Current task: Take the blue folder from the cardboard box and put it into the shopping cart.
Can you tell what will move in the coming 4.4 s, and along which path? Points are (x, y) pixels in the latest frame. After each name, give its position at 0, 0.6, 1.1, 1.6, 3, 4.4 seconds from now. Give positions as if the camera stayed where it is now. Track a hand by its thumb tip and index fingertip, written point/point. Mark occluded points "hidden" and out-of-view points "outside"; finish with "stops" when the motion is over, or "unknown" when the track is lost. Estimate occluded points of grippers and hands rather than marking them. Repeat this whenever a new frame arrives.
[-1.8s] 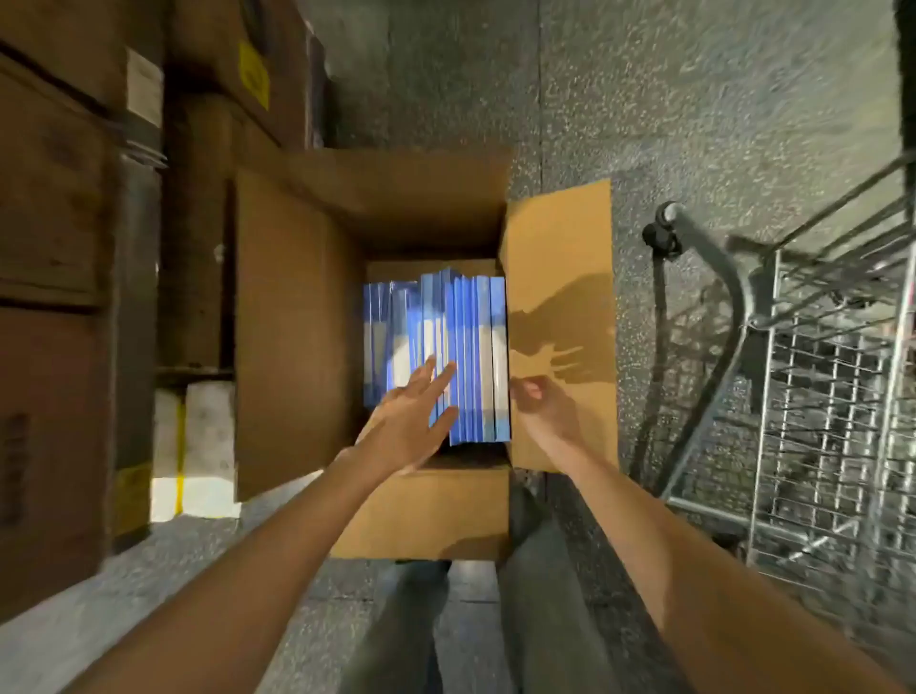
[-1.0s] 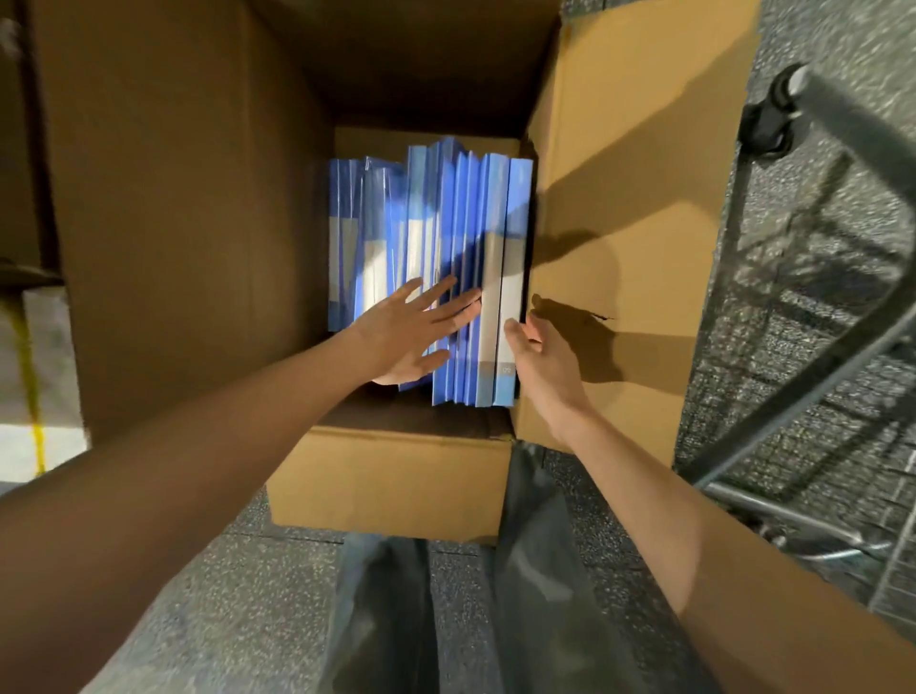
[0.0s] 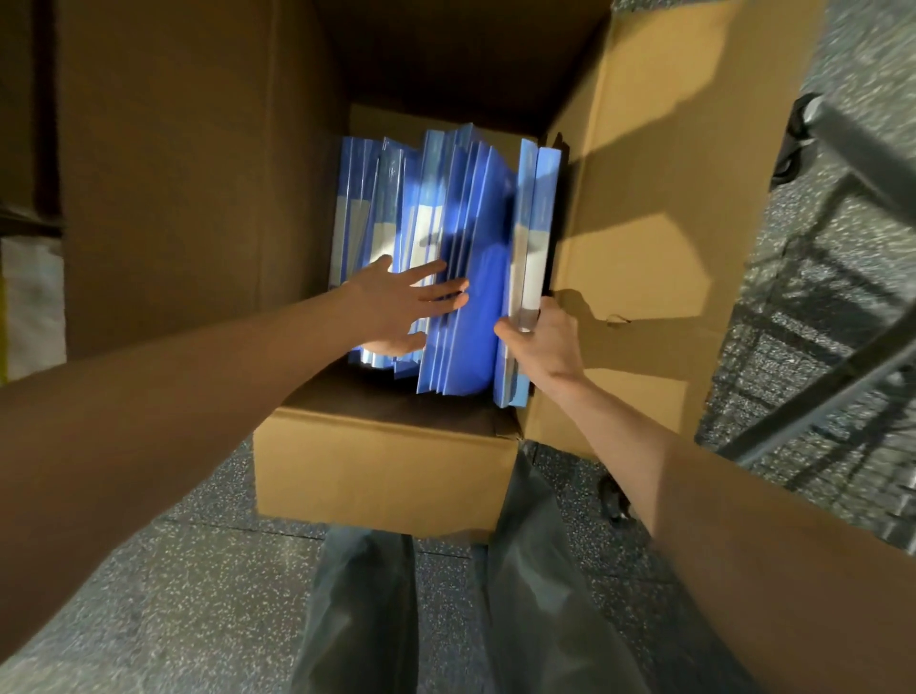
blue A4 folder bundle: (525, 272) (641, 302) hidden hidden hidden outside
left hand: (431, 335)/(467, 289) (540, 285)/(598, 82) unknown
right hand: (505, 319)/(520, 324) (660, 359)/(678, 379) unknown

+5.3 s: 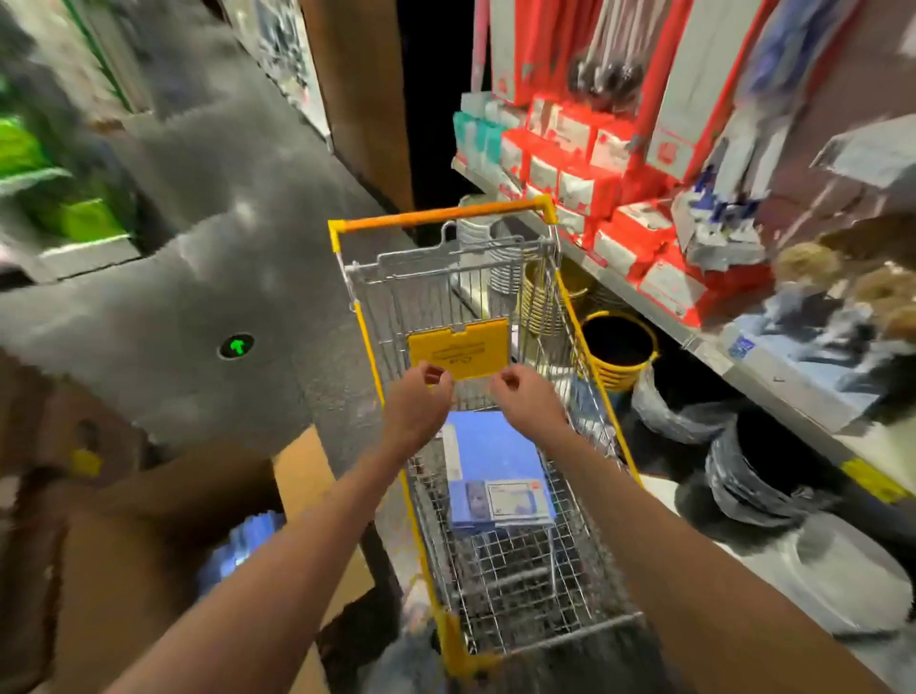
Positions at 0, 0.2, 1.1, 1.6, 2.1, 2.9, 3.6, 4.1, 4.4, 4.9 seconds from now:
blue A4 folder bundle: (263, 532) (263, 532) (263, 532) (263, 532) (263, 532) (272, 548) (163, 510) outside outside (56, 357)
left hand: (446, 374)/(444, 378) (363, 389)/(369, 392) outside/(7, 573) (128, 586)/(135, 589) (227, 606)/(231, 609) (228, 596)/(231, 591) (149, 497)/(176, 439) outside outside outside
right hand: (493, 375)/(496, 390) (417, 389)/(438, 417) (80, 546)/(91, 570) (193, 552)/(210, 559) (261, 587)/(292, 573) (287, 569)/(295, 572) (179, 474)/(187, 482) (18, 384)/(38, 346) outside/(101, 352) (61, 334)/(112, 327)

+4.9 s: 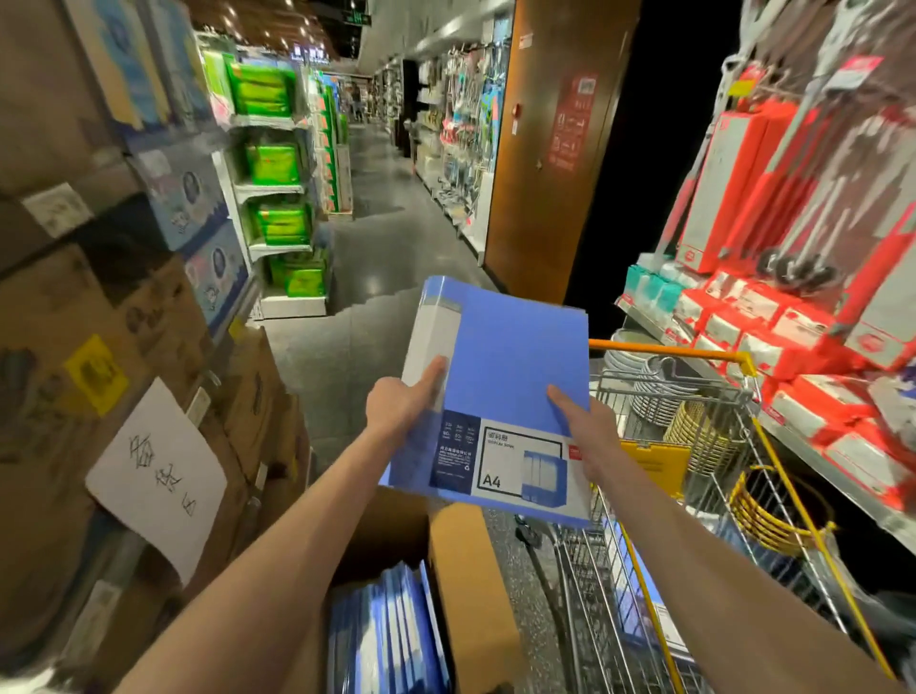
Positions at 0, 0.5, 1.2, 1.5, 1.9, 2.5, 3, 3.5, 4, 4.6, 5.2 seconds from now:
blue A4 folder bundle: (497, 401) (664, 479) (738, 560) (682, 560) (662, 579) (666, 589) stops
left hand: (442, 359)/(417, 399) (618, 424)/(589, 458) (708, 484)/(675, 508) (670, 490)/(644, 502) (656, 526)/(640, 532) (656, 551)/(650, 565) (716, 534)/(714, 540) (637, 580)/(640, 581) (448, 612)/(448, 617) (389, 618)/(391, 622) (391, 654)/(393, 658)
right hand: (549, 393)/(554, 393) (744, 483)/(746, 489) (806, 539)/(813, 555) (741, 559)/(751, 580) (742, 586)/(754, 598) (726, 578)/(731, 589) (743, 550)/(736, 556) (673, 576)/(673, 598) (482, 603)/(480, 620) (445, 614)/(449, 623) (420, 640)/(439, 630)

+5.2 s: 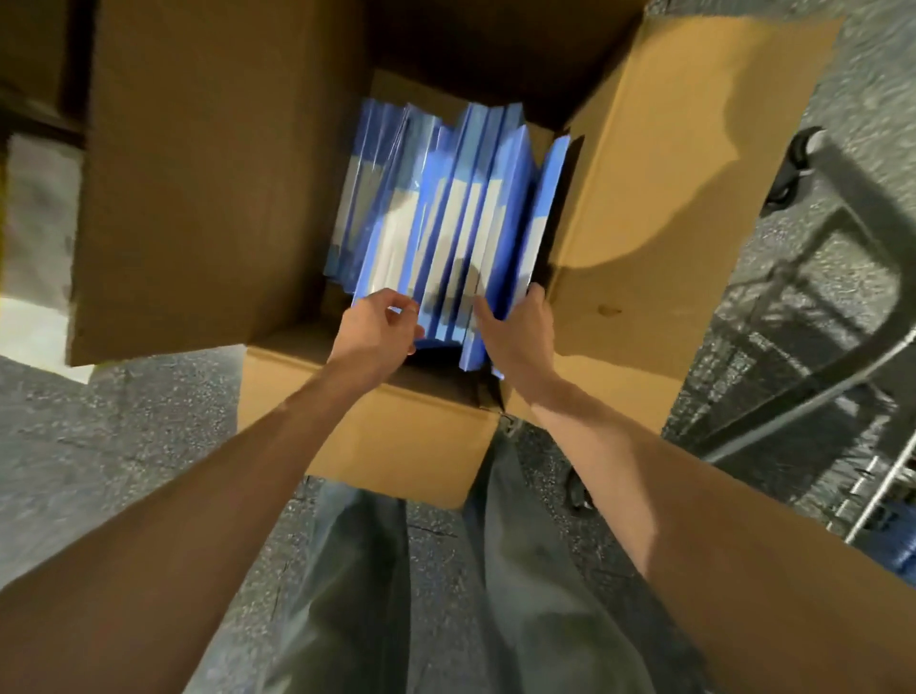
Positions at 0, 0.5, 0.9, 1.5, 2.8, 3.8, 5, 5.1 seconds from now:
blue A4 folder bundle: (521, 250) (514, 247) (542, 265) (773, 387) hidden hidden outside outside
left hand: (411, 300)/(417, 303) (385, 320)/(401, 312) (403, 309)/(419, 300) (805, 275)/outside unknown
right hand: (478, 297)/(522, 291) (503, 277)/(510, 285) (542, 296)/(540, 312) outside/(903, 403) unknown

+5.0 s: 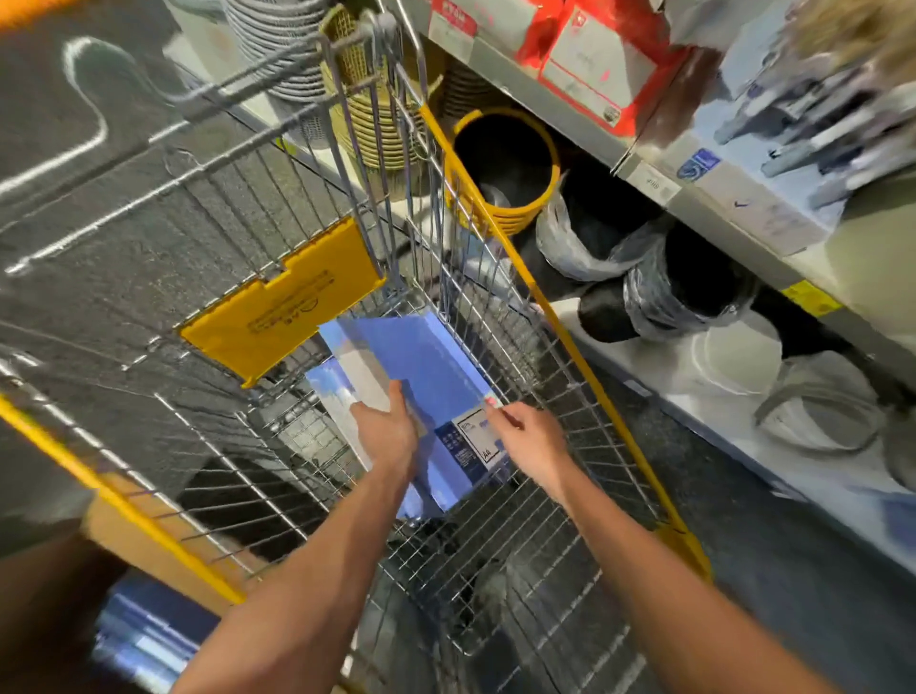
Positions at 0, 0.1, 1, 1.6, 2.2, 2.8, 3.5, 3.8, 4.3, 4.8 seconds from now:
blue A4 folder bundle: (160, 618) (160, 618) (160, 618) (160, 618) (160, 618) (160, 618) (160, 618) (180, 621) (197, 599) (174, 618)
left hand: (396, 377)/(375, 407) (395, 375)/(370, 405) (417, 441)/(420, 449) outside outside outside outside outside outside outside
right hand: (489, 409)/(488, 424) (486, 406)/(485, 424) (467, 450)/(475, 471) outside outside outside (175, 681)/(201, 636) (182, 674)/(205, 620) (211, 644)/(216, 608) (183, 659)/(194, 629)

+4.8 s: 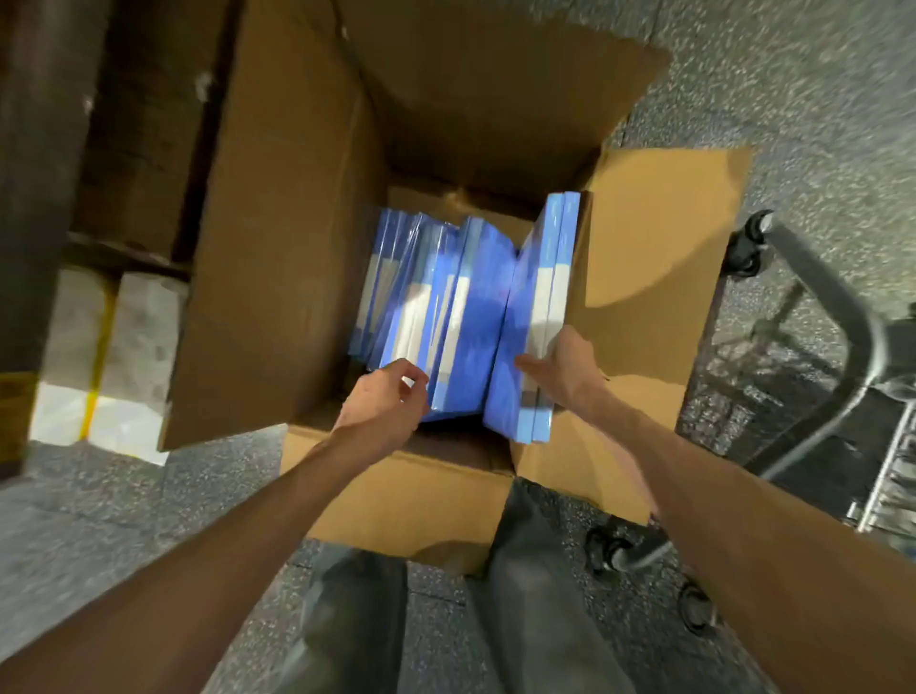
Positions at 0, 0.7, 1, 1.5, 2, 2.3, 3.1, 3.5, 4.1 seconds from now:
blue A4 folder bundle: (538, 315) (876, 596) hidden hidden hidden hidden outside outside outside

